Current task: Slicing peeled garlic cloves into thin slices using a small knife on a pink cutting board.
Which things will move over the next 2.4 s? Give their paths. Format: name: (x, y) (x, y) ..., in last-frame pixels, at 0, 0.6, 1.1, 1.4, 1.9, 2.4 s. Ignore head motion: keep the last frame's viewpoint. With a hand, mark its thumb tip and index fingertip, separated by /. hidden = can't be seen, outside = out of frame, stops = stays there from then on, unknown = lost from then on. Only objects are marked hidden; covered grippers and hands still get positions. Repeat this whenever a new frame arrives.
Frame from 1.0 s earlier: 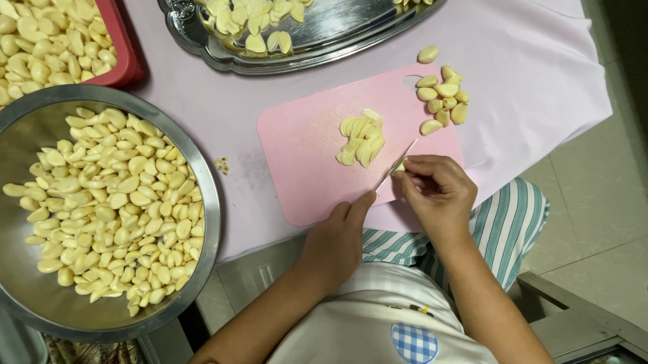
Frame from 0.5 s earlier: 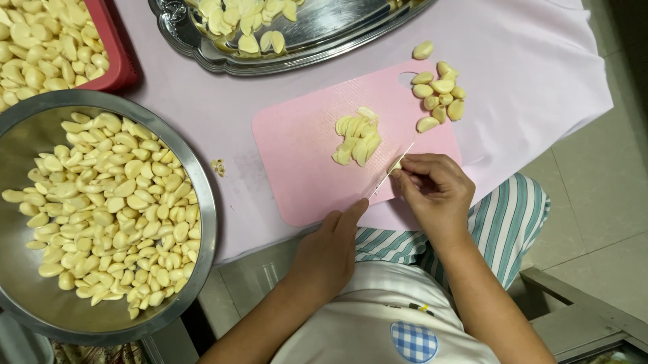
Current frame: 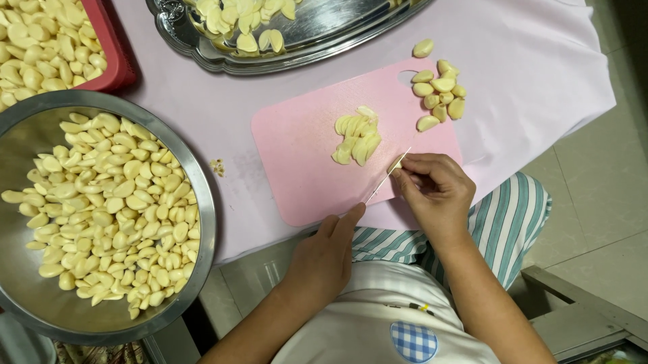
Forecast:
small knife: (381, 184) (385, 176) (393, 164) (381, 177) (384, 177) (380, 184)
left hand: (348, 242)/(357, 208) (350, 235)/(360, 203) (359, 222)/(372, 188) (344, 236)/(356, 199) (348, 237)/(358, 204) (346, 239)/(358, 206)

